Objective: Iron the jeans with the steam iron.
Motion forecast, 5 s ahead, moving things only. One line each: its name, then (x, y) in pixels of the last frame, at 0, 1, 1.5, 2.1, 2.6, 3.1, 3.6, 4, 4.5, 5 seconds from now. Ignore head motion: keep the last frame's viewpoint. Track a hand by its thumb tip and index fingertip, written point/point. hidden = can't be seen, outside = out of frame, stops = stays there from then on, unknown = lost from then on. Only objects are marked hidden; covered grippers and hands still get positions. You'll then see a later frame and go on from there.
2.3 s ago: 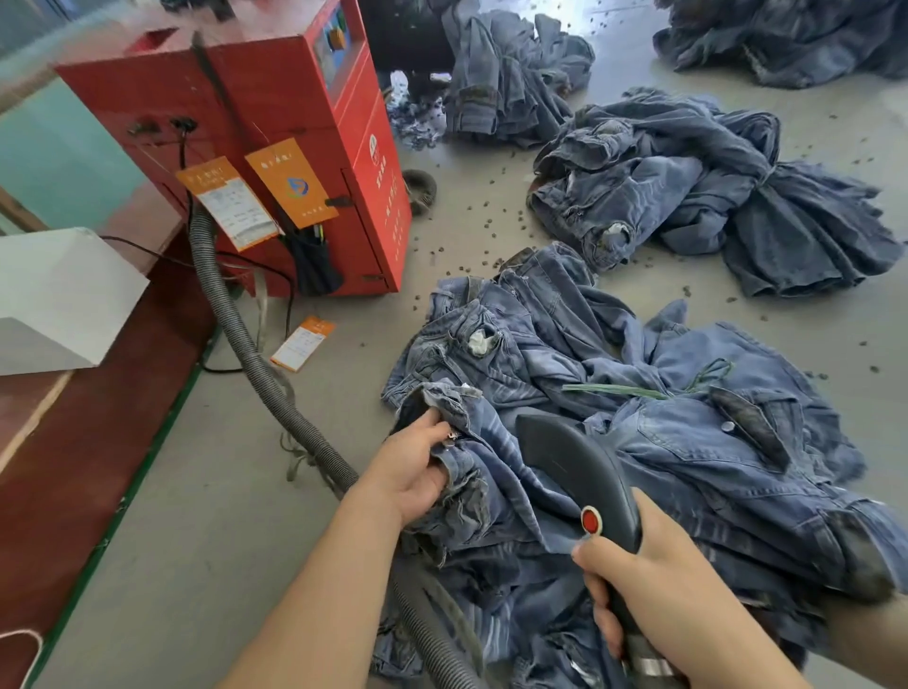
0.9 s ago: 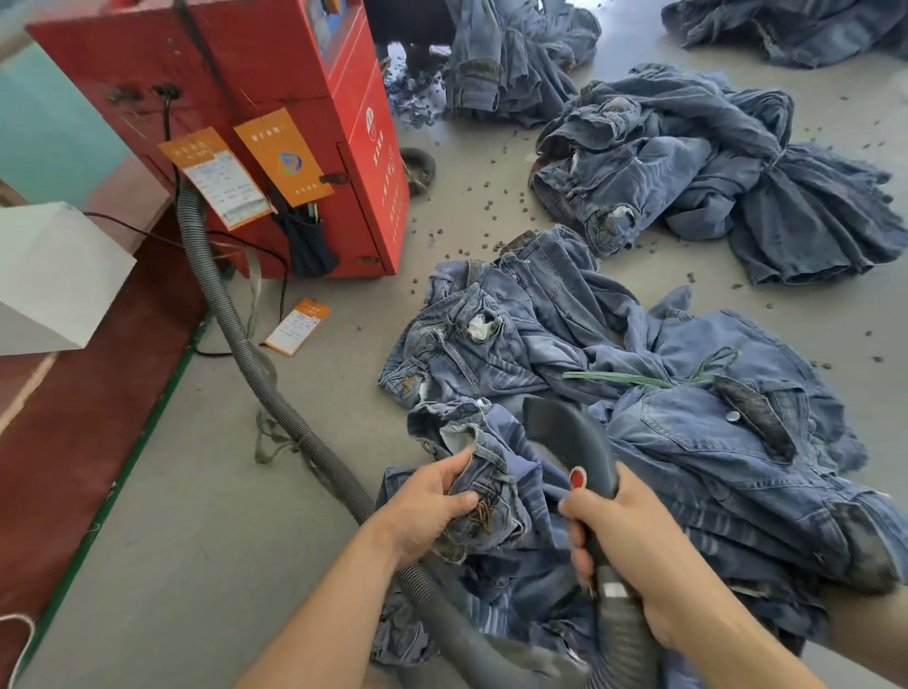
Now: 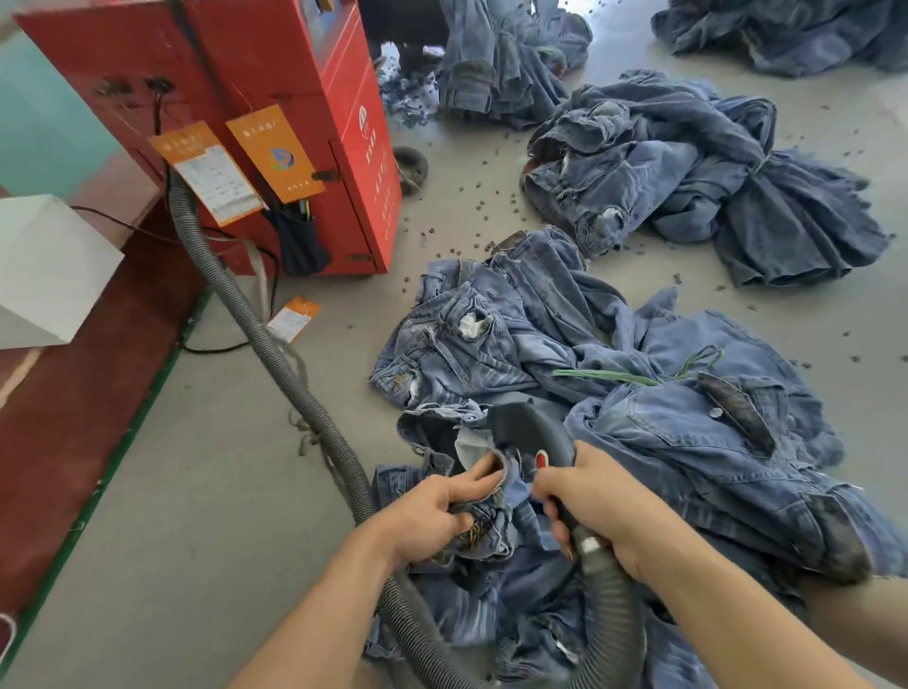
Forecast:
black handheld steam iron with hose: (539, 439) (571, 446) (527, 468) (558, 415) (539, 435) (540, 433) (507, 477) (496, 487) (473, 505) (472, 483)
blue jeans: (480, 533) (470, 512) (455, 508) (473, 522) (466, 528) (467, 517) (463, 524) (462, 524) (459, 540) (457, 535)
left hand: (457, 523)/(506, 468) (392, 479)/(404, 465) (394, 475)/(391, 465) (385, 474)/(382, 476) (383, 454)/(406, 436) (399, 458)/(428, 450) (399, 452)/(426, 449) (409, 444)/(425, 434) (420, 433)/(452, 444) (417, 427)/(459, 442)
right hand: (538, 492)/(545, 477) (547, 495)/(561, 488) (513, 521)/(525, 512) (553, 475)/(567, 461) (529, 498)/(542, 490) (533, 506)/(543, 498) (507, 551)/(521, 539) (495, 556)/(505, 542) (482, 570)/(497, 554) (481, 551)/(491, 537)

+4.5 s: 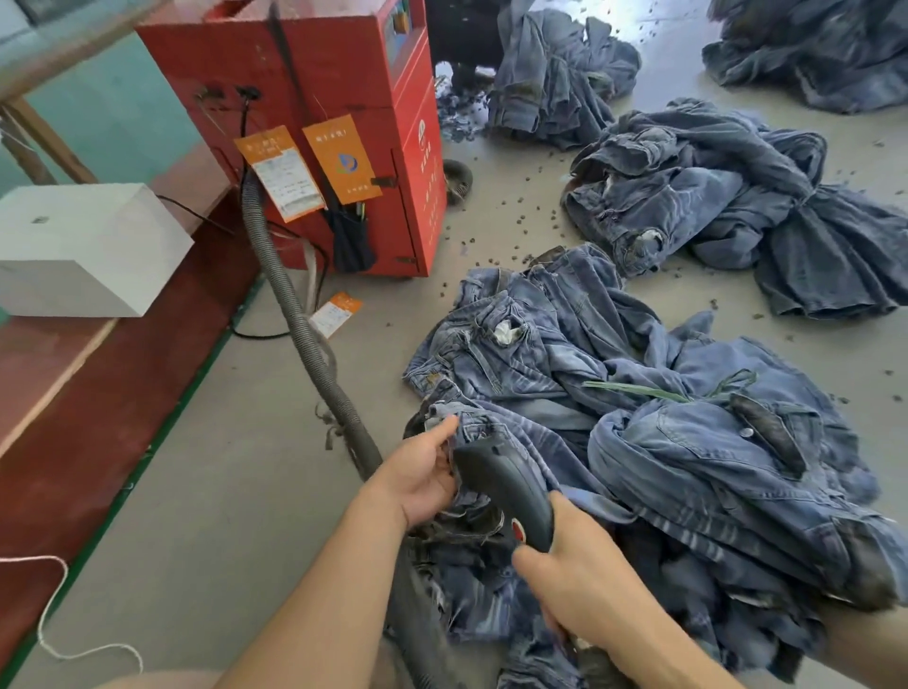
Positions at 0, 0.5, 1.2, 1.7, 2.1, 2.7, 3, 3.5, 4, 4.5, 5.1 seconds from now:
black handheld steam iron with hose: (511, 489) (510, 469) (601, 429) (628, 473) (572, 459) (621, 424) (564, 463) (607, 424) (584, 434) (640, 462) (573, 487)
blue jeans: (490, 526) (488, 521) (513, 511) (524, 520) (515, 508) (530, 510) (521, 516) (526, 505) (522, 504) (537, 508) (507, 505)
left hand: (459, 422)/(489, 435) (457, 417)/(495, 435) (482, 426)/(490, 430) (498, 453)/(498, 460) (492, 404)/(529, 427) (476, 405)/(530, 428) (479, 404)/(539, 427) (474, 408)/(531, 431) (453, 401)/(517, 421) (494, 476)/(469, 448) (465, 403)/(495, 416)
right hand: (516, 548)/(531, 536) (515, 532)/(525, 520) (592, 493)/(605, 490) (617, 537)/(635, 534) (576, 512)/(586, 502) (613, 481)/(621, 480) (565, 527)/(573, 520) (592, 477)/(596, 483) (575, 488)/(586, 485) (622, 510)/(640, 510) (577, 556)/(584, 544)

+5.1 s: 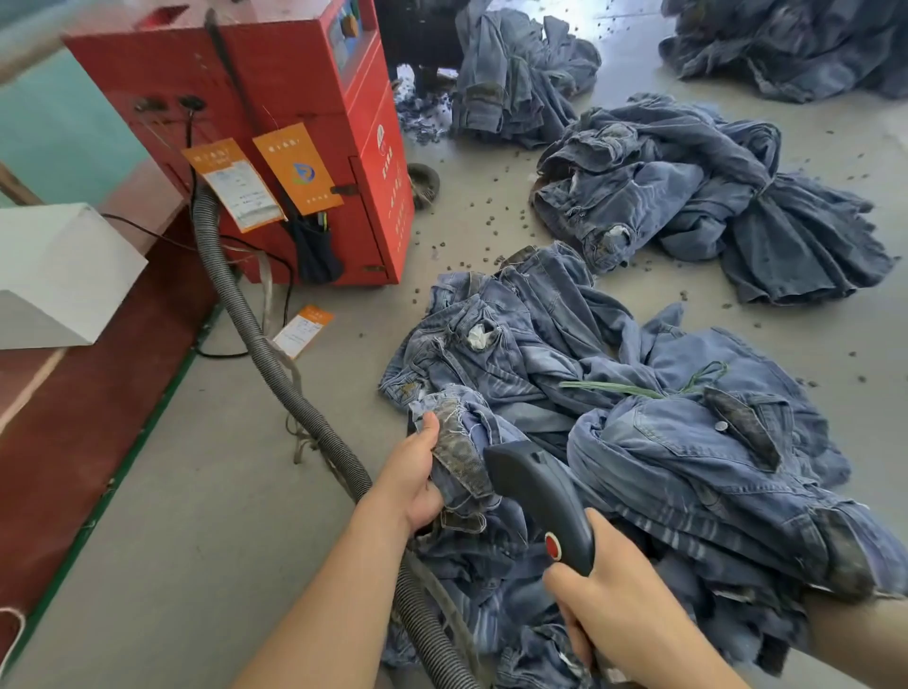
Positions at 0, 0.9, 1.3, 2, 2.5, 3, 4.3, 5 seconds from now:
black handheld steam iron with hose: (546, 500) (538, 504) (515, 468) (541, 414) (505, 467) (549, 499) (596, 449) (600, 470)
blue jeans: (485, 519) (486, 528) (483, 516) (491, 514) (476, 528) (468, 541) (500, 508) (505, 513)
left hand: (436, 416)/(468, 427) (435, 416)/(468, 421) (443, 419)/(473, 420) (443, 435)/(476, 438) (436, 438)/(465, 443) (395, 503)/(413, 500) (433, 404)/(456, 409) (444, 445)/(455, 447)
right hand: (553, 573)/(561, 559) (550, 577)/(555, 561) (523, 523)/(527, 510) (536, 477)/(542, 473) (512, 530)/(515, 521) (539, 566)/(550, 562) (578, 512)/(594, 508) (585, 530)/(603, 528)

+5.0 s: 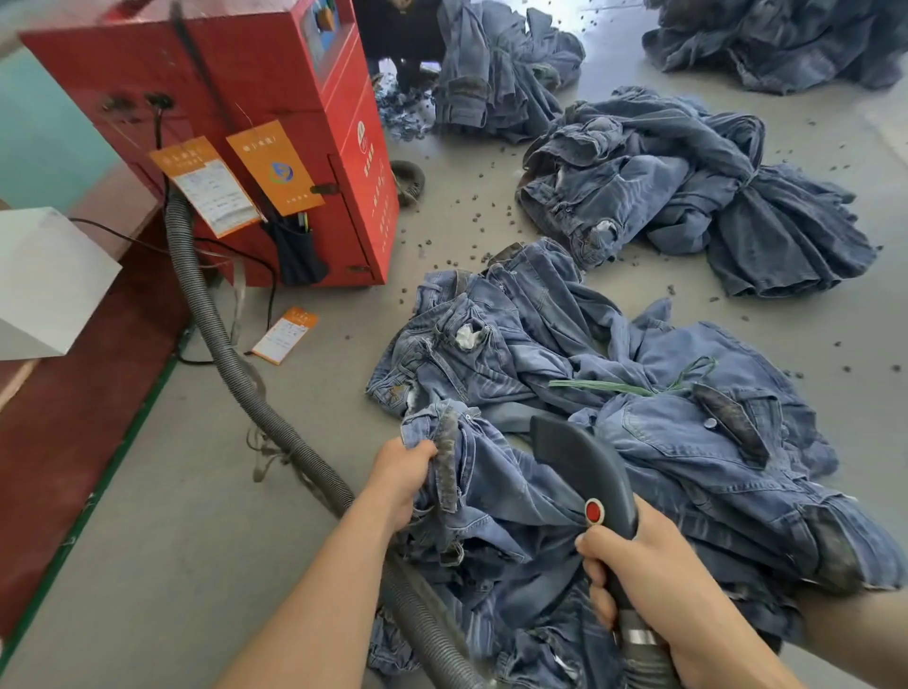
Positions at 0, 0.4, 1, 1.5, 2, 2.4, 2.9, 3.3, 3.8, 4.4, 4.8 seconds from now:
black handheld steam iron with hose: (590, 475) (558, 494) (530, 455) (510, 482) (557, 450) (536, 468) (516, 486) (504, 492) (537, 429) (584, 437) (596, 445)
blue jeans: (497, 519) (485, 531) (479, 513) (474, 519) (492, 516) (484, 521) (476, 518) (469, 525) (476, 526) (493, 518) (501, 515)
left hand: (433, 451)/(444, 452) (458, 472)/(434, 449) (437, 438)/(455, 441) (441, 447)/(458, 449) (422, 420)/(459, 459) (451, 459)/(468, 457) (445, 431)/(471, 451) (421, 428)/(472, 446) (427, 434)/(461, 446) (455, 489)/(452, 450) (463, 408)/(462, 424)
right hand: (577, 537)/(595, 535) (559, 568)/(567, 552) (526, 515)/(535, 506) (506, 536)/(518, 527) (553, 518)/(563, 504) (539, 539)/(540, 516) (521, 556)/(528, 539) (516, 556)/(523, 540) (527, 495)/(537, 486) (575, 506)/(587, 498) (586, 524)/(608, 510)

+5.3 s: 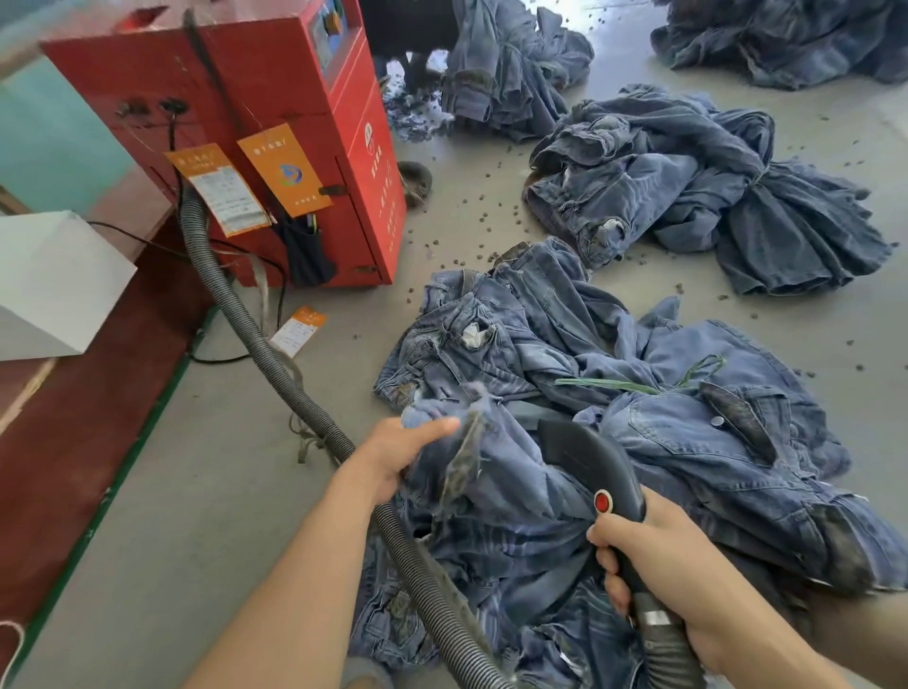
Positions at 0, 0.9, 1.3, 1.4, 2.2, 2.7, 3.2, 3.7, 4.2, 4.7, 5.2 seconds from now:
black handheld steam iron with hose: (596, 466) (569, 473) (552, 479) (541, 494) (511, 499) (496, 490) (524, 439) (521, 463) (524, 430) (544, 401) (533, 467)
blue jeans: (499, 504) (487, 516) (489, 517) (485, 516) (482, 521) (469, 528) (469, 525) (475, 522) (473, 525) (478, 517) (479, 518)
left hand: (464, 426)/(447, 435) (450, 484)/(451, 468) (456, 418)/(477, 418) (451, 419)/(474, 417) (436, 416)/(458, 423) (427, 417)/(448, 423) (434, 427)/(454, 428) (441, 448)/(461, 460) (451, 464)/(466, 477) (446, 443)/(466, 454) (437, 426)/(462, 431)
right hand: (586, 530)/(604, 525) (565, 546)/(577, 531) (556, 556)/(565, 540) (547, 571)/(560, 554) (532, 561)/(537, 544) (515, 552)/(529, 537) (526, 493)/(534, 490) (526, 529)/(530, 518) (524, 495)/(533, 490) (539, 464)/(547, 462) (541, 542)/(545, 526)

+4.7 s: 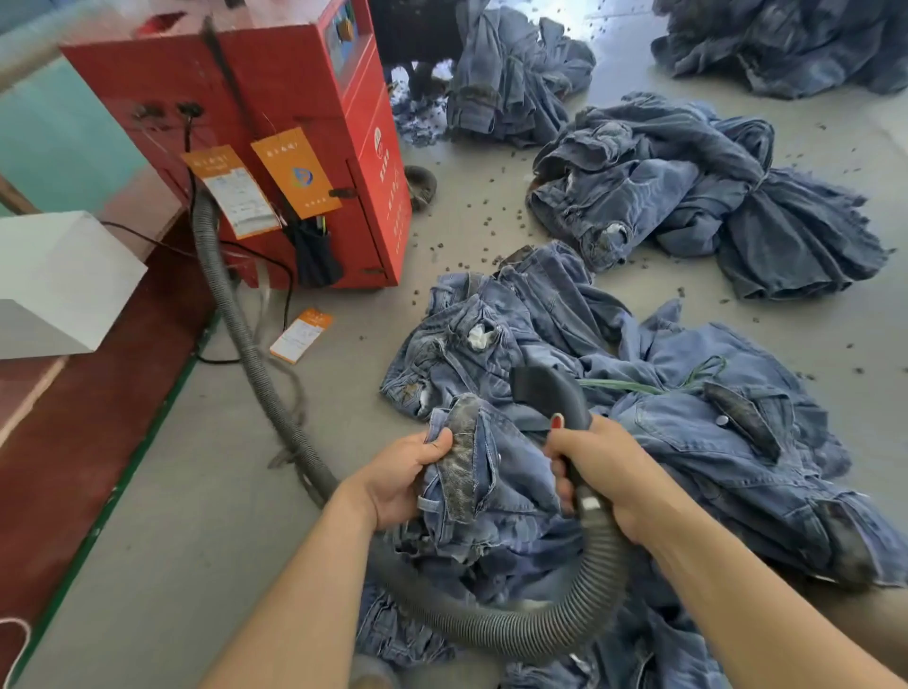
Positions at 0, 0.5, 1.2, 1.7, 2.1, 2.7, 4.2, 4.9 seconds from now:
black handheld steam iron with hose: (556, 396) (547, 460) (588, 457) (601, 453) (542, 469) (601, 428) (560, 464) (605, 439)
blue jeans: (490, 511) (490, 513) (511, 521) (519, 515) (502, 521) (513, 510) (515, 526) (531, 513)
left hand: (458, 438)/(477, 450) (449, 422)/(472, 428) (470, 445)/(447, 458) (477, 428)/(471, 425) (479, 382)/(520, 409) (490, 410)/(488, 416) (500, 400)/(524, 416) (497, 394)/(526, 401)
right hand: (552, 458)/(560, 456) (555, 532)/(558, 517) (588, 524)/(603, 511) (602, 523)/(615, 510) (557, 537)/(556, 514) (596, 500)/(615, 490) (576, 523)/(588, 513) (607, 507)/(619, 499)

